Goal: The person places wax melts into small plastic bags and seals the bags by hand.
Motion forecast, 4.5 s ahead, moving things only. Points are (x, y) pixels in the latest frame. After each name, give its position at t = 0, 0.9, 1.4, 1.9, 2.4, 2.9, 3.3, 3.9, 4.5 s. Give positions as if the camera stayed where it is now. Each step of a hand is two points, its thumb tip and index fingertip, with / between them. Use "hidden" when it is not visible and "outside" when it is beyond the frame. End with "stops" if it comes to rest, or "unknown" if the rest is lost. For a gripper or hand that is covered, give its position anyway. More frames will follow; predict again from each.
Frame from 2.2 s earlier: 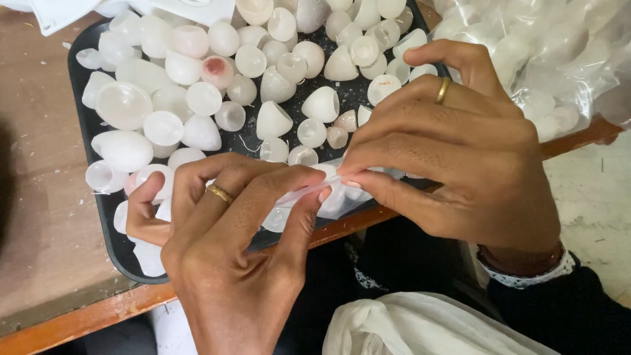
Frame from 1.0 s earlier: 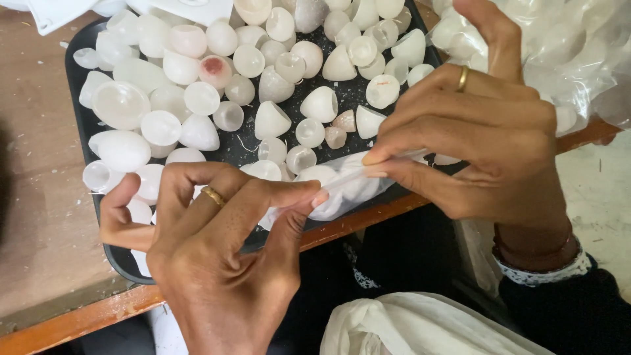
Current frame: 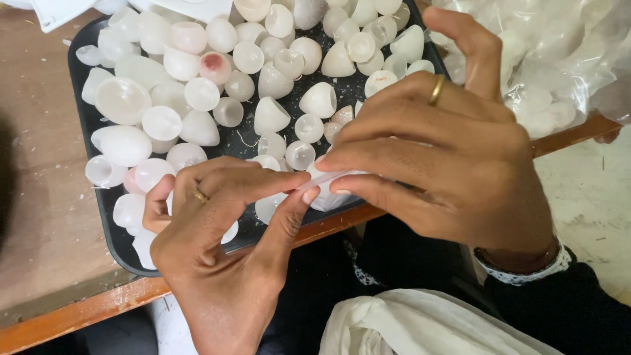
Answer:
clear zip bag of wax melts: (332, 189) (334, 189) (338, 190) (335, 192) (340, 180) (348, 176) (344, 173) (356, 176) (388, 169)
left hand: (316, 192)/(299, 186) (316, 187)/(302, 189) (323, 192)/(309, 191) (318, 188)/(306, 197) (283, 190)/(283, 203) (321, 194)/(294, 159) (292, 172)/(283, 167) (318, 182)/(322, 172) (366, 157)/(373, 152)
right hand: (326, 191)/(329, 167) (323, 186)/(341, 158) (338, 181)/(350, 163) (323, 189)/(335, 167) (391, 158)/(407, 146) (400, 139)/(416, 128) (418, 141)/(432, 131) (413, 149)/(423, 135) (398, 152)/(414, 150)

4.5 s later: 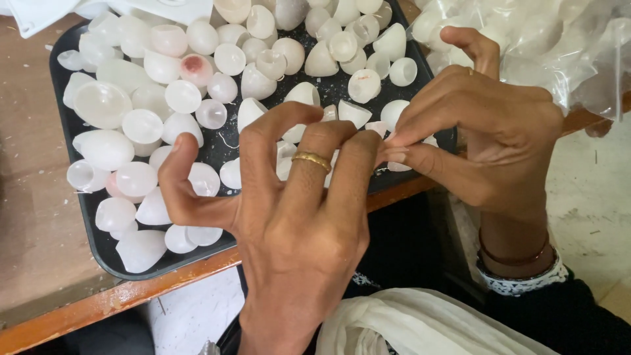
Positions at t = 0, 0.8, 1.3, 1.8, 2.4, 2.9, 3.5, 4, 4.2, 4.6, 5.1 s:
clear zip bag of wax melts: (379, 163) (329, 160) (344, 101) (360, 100) (540, 39) hidden hidden hidden hidden hidden hidden
small clear zip bag: hidden hidden hidden hidden hidden hidden hidden (481, 260) (515, 244) (425, 218) (342, 187)
left hand: (355, 151)/(362, 145) (273, 151)/(258, 157) (324, 189)/(280, 118) (327, 150)/(303, 112) (470, 101)/(437, 21) (418, 121)/(397, 55) (174, 201)/(157, 173) (158, 216)/(143, 193) (179, 217)/(171, 195) (346, 223)/(329, 194) (319, 232)/(292, 170)
right hand: (388, 146)/(405, 143) (383, 163)/(369, 94) (389, 98)/(380, 91) (389, 114)/(365, 92) (538, 20)/outside unknown

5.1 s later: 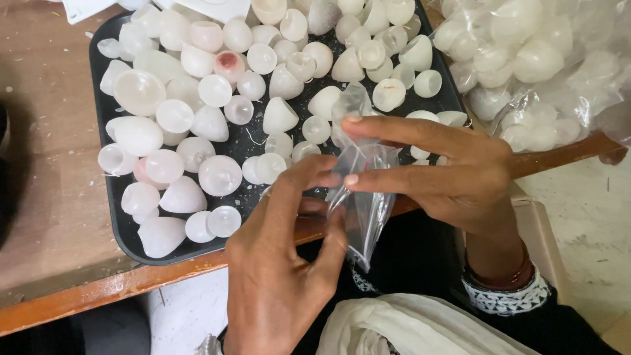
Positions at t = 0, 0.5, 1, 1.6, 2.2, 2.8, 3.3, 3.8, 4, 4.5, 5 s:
small clear zip bag: (363, 177) (362, 222) (340, 159) (367, 199) (369, 196) (389, 165) (382, 163) (371, 167) (369, 161) (373, 157) (347, 164)
white cone-shaped wax melt: (324, 102) (324, 102) (324, 102) (324, 102) (336, 96) (385, 164) (375, 191) (339, 179) (342, 182) (343, 181) hidden
white cone-shaped wax melt: (347, 67) (347, 67) (347, 67) (347, 67) (347, 67) (347, 67) (347, 67) (347, 67) (355, 68) (428, 44) (352, 180)
left hand: (339, 217)/(320, 158) (331, 220)/(352, 178) (320, 217)/(335, 167) (337, 242)/(342, 192) (331, 194)/(321, 156) (347, 187)/(352, 132) (334, 180)/(335, 125) (328, 191)/(329, 137) (331, 189)/(331, 132) (339, 181)/(336, 126) (308, 198)/(305, 137)
right hand: (371, 175)/(357, 177) (375, 221)/(365, 202) (370, 233)/(361, 172) (392, 247)/(392, 190) (340, 109)/(341, 78) (409, 200)/(396, 140) (460, 168)/(463, 151) (376, 64)/(370, 36) (358, 83)/(353, 47) (460, 53)/(413, 23) (370, 96)/(357, 66)

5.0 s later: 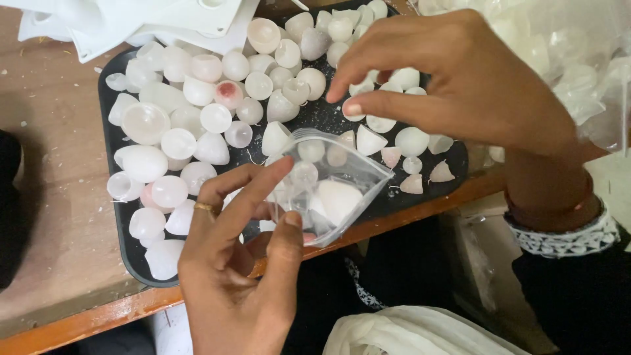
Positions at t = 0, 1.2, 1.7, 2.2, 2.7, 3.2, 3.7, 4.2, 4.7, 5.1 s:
small clear zip bag: (330, 187) (322, 191) (319, 188) (322, 185) (319, 188) (336, 184) (383, 193) (344, 176) (379, 173) (395, 177)
white cone-shaped wax melt: (337, 201) (320, 215) (311, 207) (321, 216) hidden hidden hidden hidden hidden hidden
greyish-white cone-shaped wax melt: (281, 107) (322, 184) (318, 182) (316, 182) (325, 173) (333, 165) hidden hidden hidden hidden
white rounded wax melt: hidden hidden (268, 85) (296, 89) (321, 208) (359, 192) (377, 216) hidden hidden hidden
left hand: (296, 221)/(289, 165) (283, 226)/(278, 168) (286, 223)/(279, 165) (292, 215)/(278, 164) (292, 210)/(279, 161) (279, 215)/(272, 196) (308, 209)/(293, 198) (306, 179)/(293, 171) (387, 183)/(370, 143) (385, 173)/(384, 162)
right hand: (350, 122)/(336, 95) (326, 156)/(308, 124) (269, 93)/(262, 69) (302, 99)/(295, 72) (359, 214)/(333, 181) (417, 168)/(406, 153) (459, 152)/(453, 143) (423, 136)/(414, 107) (411, 156)/(413, 139) (411, 161)/(417, 145)

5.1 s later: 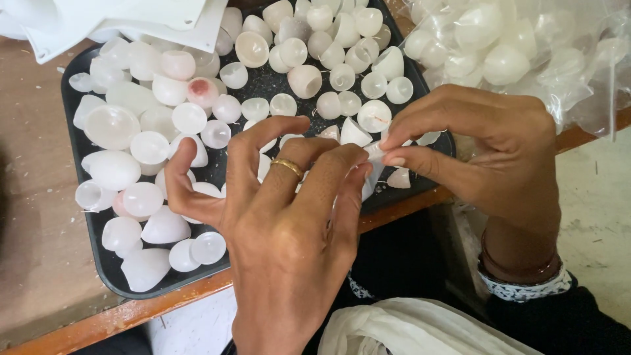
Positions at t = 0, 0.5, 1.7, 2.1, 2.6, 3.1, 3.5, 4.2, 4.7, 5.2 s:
small clear zip bag: (370, 170) (371, 163) (366, 183) (346, 189) (349, 189) (325, 184) (312, 149) (302, 146) (309, 154) (307, 159)
left hand: (358, 167)/(355, 155) (370, 170)/(361, 156) (350, 186)/(346, 181) (324, 189)/(319, 189) (329, 190)/(324, 179) (287, 186)/(276, 177) (273, 105)/(251, 90) (263, 103)/(257, 92) (271, 107)/(262, 97) (280, 115)/(274, 101)
right hand: (386, 152)/(391, 134) (379, 148)/(388, 134) (380, 161)/(393, 149) (386, 153)/(398, 143) (366, 182)/(376, 152) (361, 153)/(372, 147) (330, 129)/(312, 78) (296, 98)/(296, 87) (297, 102)/(297, 94) (299, 105)/(301, 101)

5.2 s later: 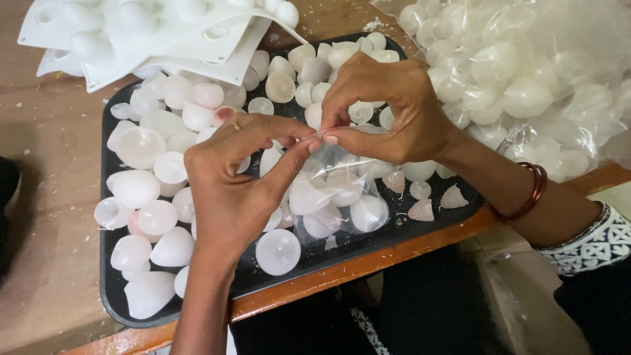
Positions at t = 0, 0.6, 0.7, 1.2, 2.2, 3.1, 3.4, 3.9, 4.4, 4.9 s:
small clear zip bag: (337, 189) (338, 185) (337, 185) (337, 187) (332, 188) (328, 190) (325, 184) (324, 185) (322, 184) (319, 181)
left hand: (314, 146)/(309, 132) (306, 149)/(302, 133) (301, 149)/(300, 135) (310, 149)/(308, 143) (304, 149)/(298, 142) (304, 155)/(296, 158) (298, 152)/(289, 150) (308, 152)/(300, 148) (303, 151)/(292, 150) (300, 147)/(292, 144)
right hand: (332, 137)/(334, 133) (327, 139)/(326, 132) (327, 141)/(326, 133) (328, 142)/(331, 142) (327, 147)/(330, 140) (325, 149)/(331, 144) (332, 141)/(336, 134) (329, 144)/(333, 138) (328, 141)/(333, 134) (335, 133)/(342, 131)

